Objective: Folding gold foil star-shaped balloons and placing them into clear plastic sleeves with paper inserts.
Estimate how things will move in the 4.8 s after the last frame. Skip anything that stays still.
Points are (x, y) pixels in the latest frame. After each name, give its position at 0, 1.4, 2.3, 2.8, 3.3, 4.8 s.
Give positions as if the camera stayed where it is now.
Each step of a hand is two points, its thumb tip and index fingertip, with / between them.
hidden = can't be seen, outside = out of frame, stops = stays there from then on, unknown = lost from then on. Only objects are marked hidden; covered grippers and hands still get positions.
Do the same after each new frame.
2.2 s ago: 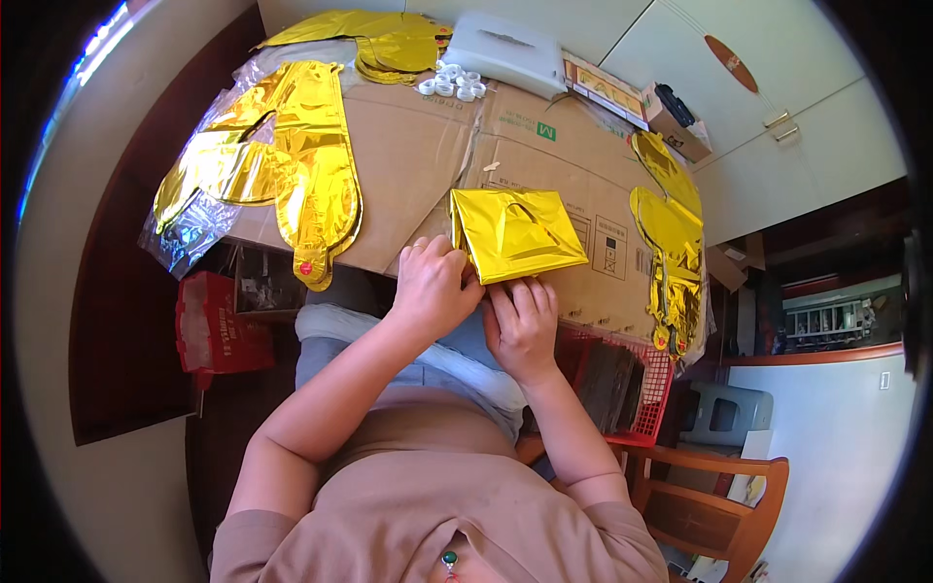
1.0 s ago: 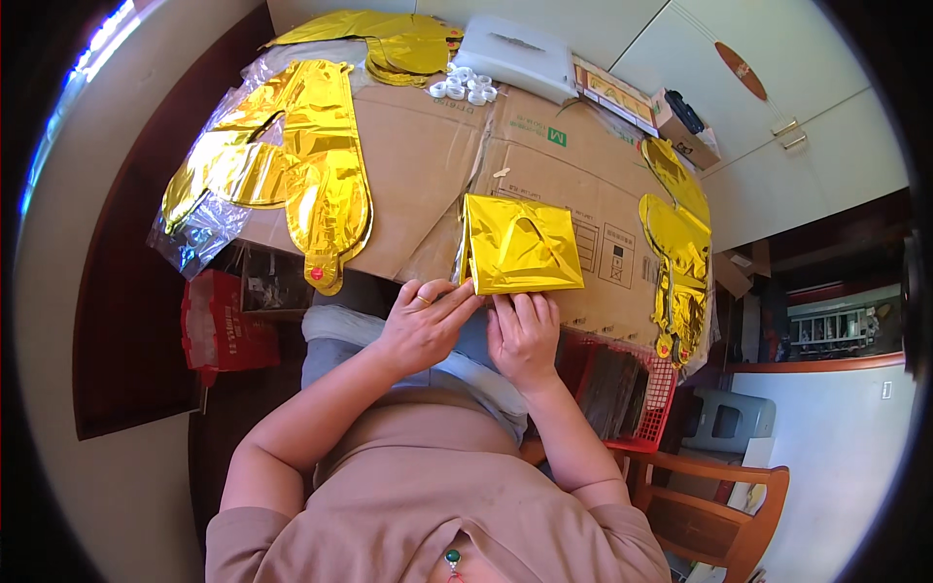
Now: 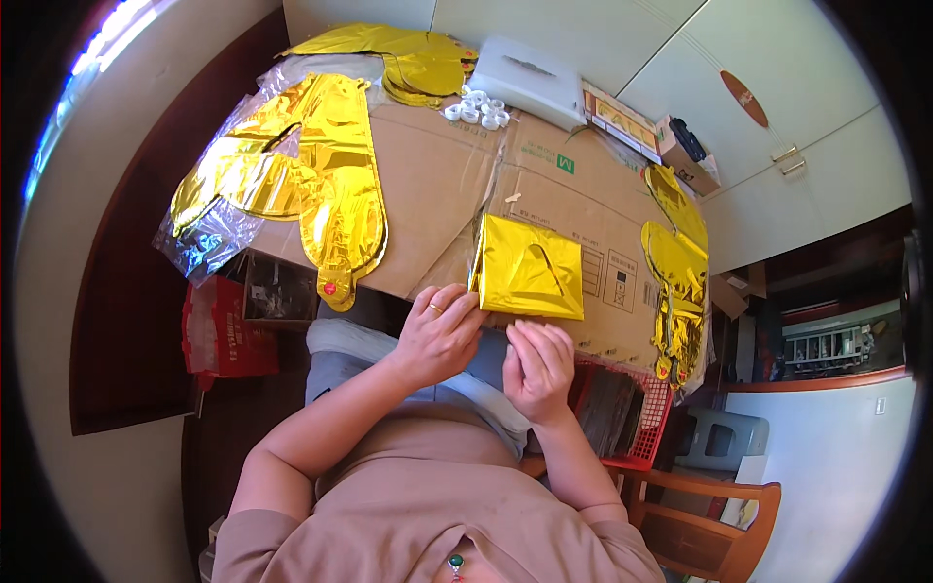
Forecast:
folded gold foil balloon: (531, 268) (523, 272) (530, 265) (545, 225) (536, 247) (524, 228)
small white ribbon roll: (488, 121) (493, 132) (526, 315) (521, 246) hidden hidden
left hand: (474, 331)/(485, 309) (473, 339)/(484, 315) (472, 340)/(484, 302) (492, 264)/(512, 234) (480, 288)/(505, 271) (475, 302)/(488, 280)
right hand: (513, 347)/(513, 328) (496, 136)/(501, 134) (530, 324)/(534, 315) (530, 254)/(531, 239) (554, 312)/(558, 299) (501, 275)/(498, 260)

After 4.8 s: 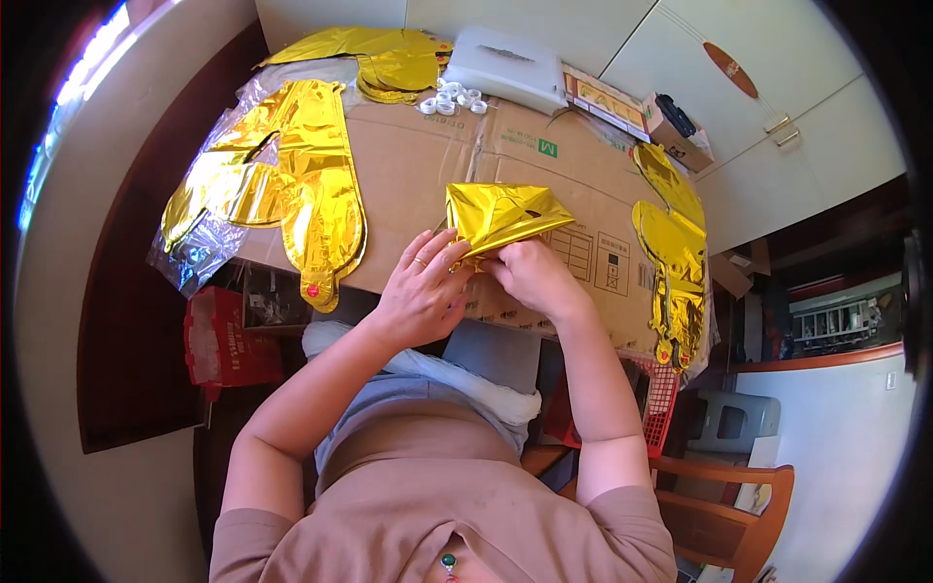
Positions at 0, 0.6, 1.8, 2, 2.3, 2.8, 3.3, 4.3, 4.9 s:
folded gold foil balloon: (506, 216) (508, 226) (496, 220) (491, 219) (489, 214) (476, 221) (491, 227) (519, 253) (525, 257)
left hand: (461, 295)/(472, 271) (462, 298)/(466, 270) (457, 299)/(461, 276) (450, 296)/(453, 268) (458, 263)/(456, 237) (455, 261)/(456, 243) (480, 234)/(462, 185) (501, 260)/(492, 202) (518, 280)/(511, 215)
right hand: (487, 265)/(483, 250) (503, 291)/(511, 270) (497, 271)/(490, 248) (492, 272)/(485, 249) (483, 274)/(479, 247) (472, 228)/(482, 185) (504, 209)/(510, 177) (555, 223)/(552, 220) (560, 224)/(561, 221)

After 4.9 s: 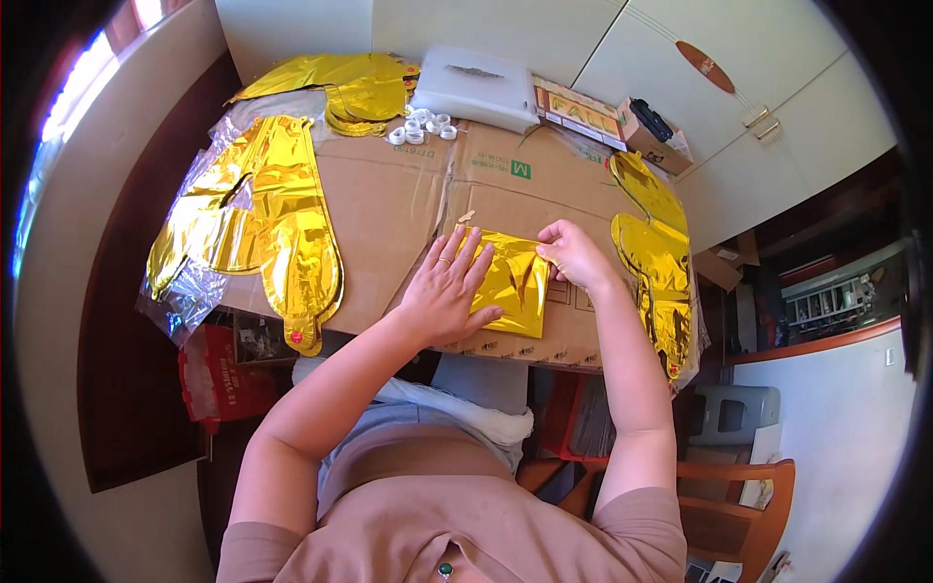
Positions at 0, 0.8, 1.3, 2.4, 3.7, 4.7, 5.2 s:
folded gold foil balloon: (504, 283) (492, 278) (490, 277) (489, 263) (496, 274) stops
right hand: (538, 246)/(540, 241) (490, 276)/(512, 233) (488, 281)/(513, 235) (381, 320)/(377, 316) (494, 275)/(525, 235) (533, 291)/(552, 272) (558, 193)/(562, 195)

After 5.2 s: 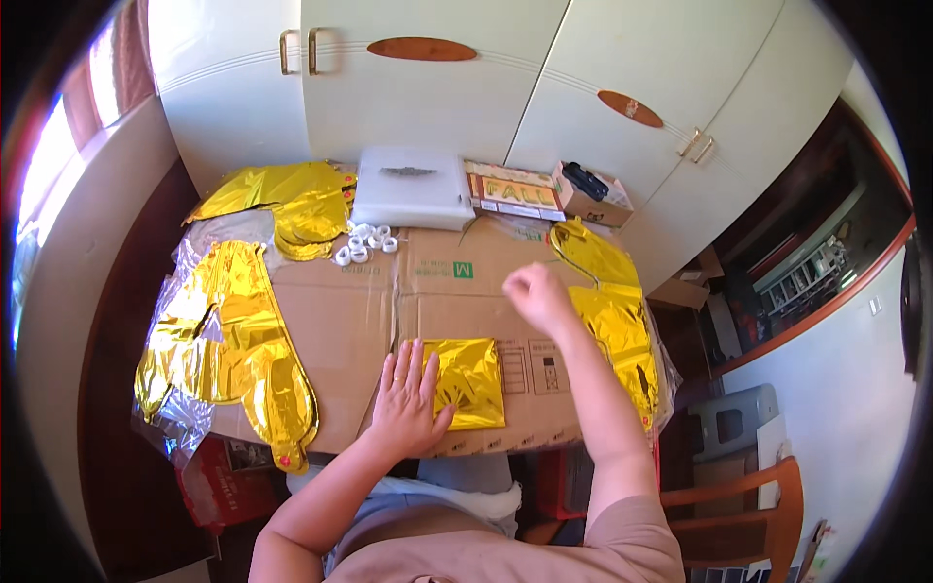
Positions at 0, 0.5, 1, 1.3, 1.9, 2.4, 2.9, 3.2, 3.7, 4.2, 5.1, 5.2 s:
folded gold foil balloon: (461, 383) (461, 383) (461, 383) (461, 383) (461, 383) (461, 383) (461, 384) (461, 384) (470, 394) (491, 418) (476, 452) (474, 453)
paper insert card: (513, 189) (512, 188) (521, 149) (566, 219) (556, 357) (548, 305) (523, 346) (482, 383) (471, 386) (484, 407) (471, 446) (469, 448)
right hand: (502, 286)/(507, 285) (507, 216)/(507, 209) (555, 162)/(557, 166) (616, 250)/(613, 256) (588, 392)/(587, 388) (596, 329)/(591, 333) (559, 363)/(552, 360) (521, 421)/(506, 424) (511, 427)/(492, 425) (497, 439)/(501, 424) (502, 464)/(505, 432) (503, 466)/(503, 433)

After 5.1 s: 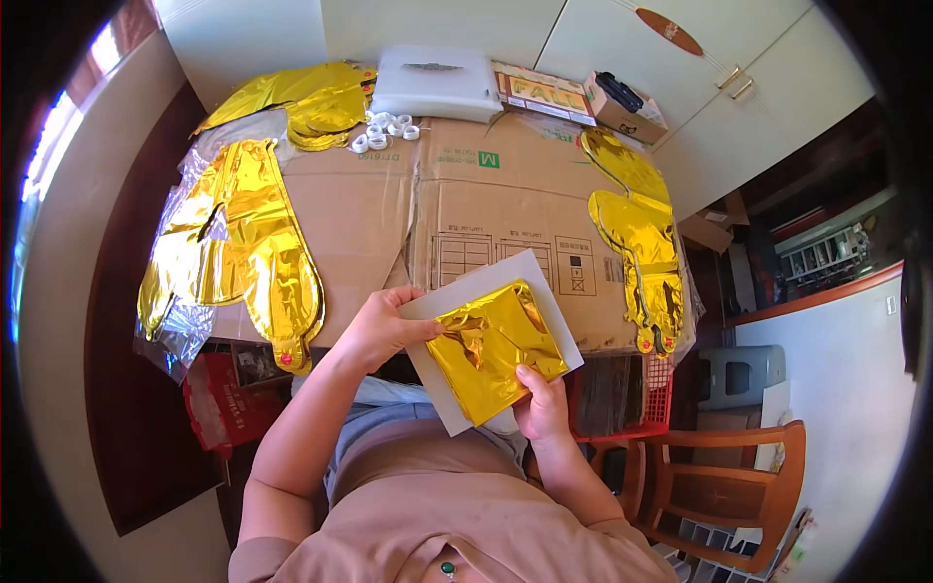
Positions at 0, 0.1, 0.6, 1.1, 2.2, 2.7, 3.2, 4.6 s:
folded gold foil balloon: (494, 351) (492, 352) (489, 357) (477, 360) (445, 370) (457, 364) (448, 374) (443, 381)
paper insert card: (490, 343) (488, 345) (483, 347) (473, 349) (437, 358) (450, 352) (442, 361) (437, 366)
left hand: (442, 327)/(436, 303) (442, 328)/(437, 305) (437, 294)/(438, 288) (444, 282)/(439, 283) (386, 306)/(390, 295) (383, 302)/(388, 297) (381, 319)/(379, 312) (372, 284)/(370, 273)
right hand: (521, 368)/(525, 334) (522, 370)/(523, 335) (512, 374)/(514, 340) (500, 377)/(504, 341) (471, 381)/(472, 349) (486, 376)/(484, 349) (478, 383)/(477, 352) (473, 392)/(469, 366)

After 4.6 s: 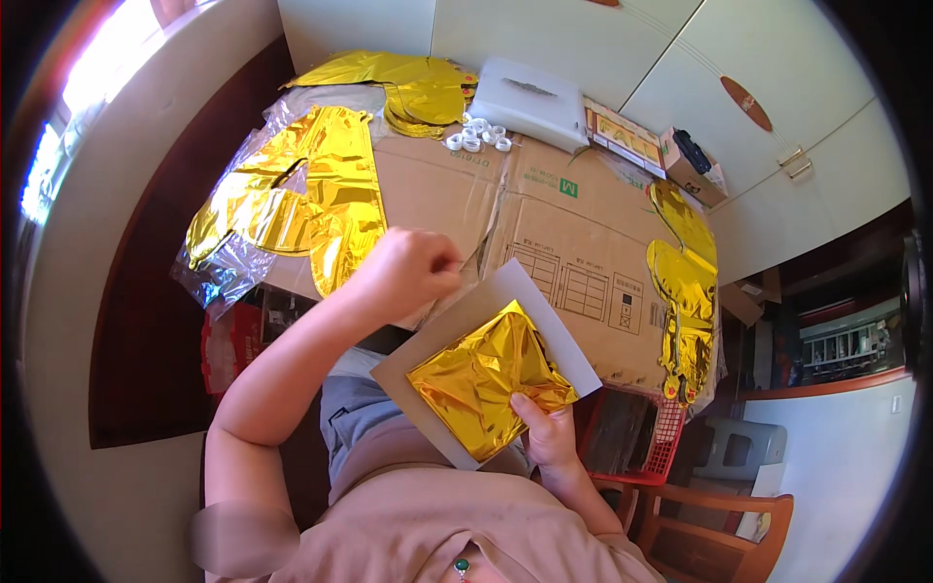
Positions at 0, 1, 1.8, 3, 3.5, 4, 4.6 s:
folded gold foil balloon: (491, 379) (494, 371) (485, 382) (568, 318) (587, 312) (586, 315) (620, 363)
paper insert card: (487, 364) (487, 360) (478, 367) (563, 308) (582, 304) (580, 305) (616, 352)
clear plastic sleeve: hidden hidden hidden hidden (532, 104) (533, 104) (554, 208)
left hand: (453, 271)/(451, 262) (432, 321)/(439, 308) (438, 326)/(449, 320) (391, 307)/(388, 306) (515, 110)/(511, 100) (516, 95)/(508, 95) (540, 232)/(541, 219)
right hand: (515, 396)/(517, 372) (519, 391)/(529, 350) (508, 398)/(516, 361) (579, 340)/(592, 312) (598, 332)/(606, 310) (599, 334)/(606, 309) (633, 381)/(645, 351)

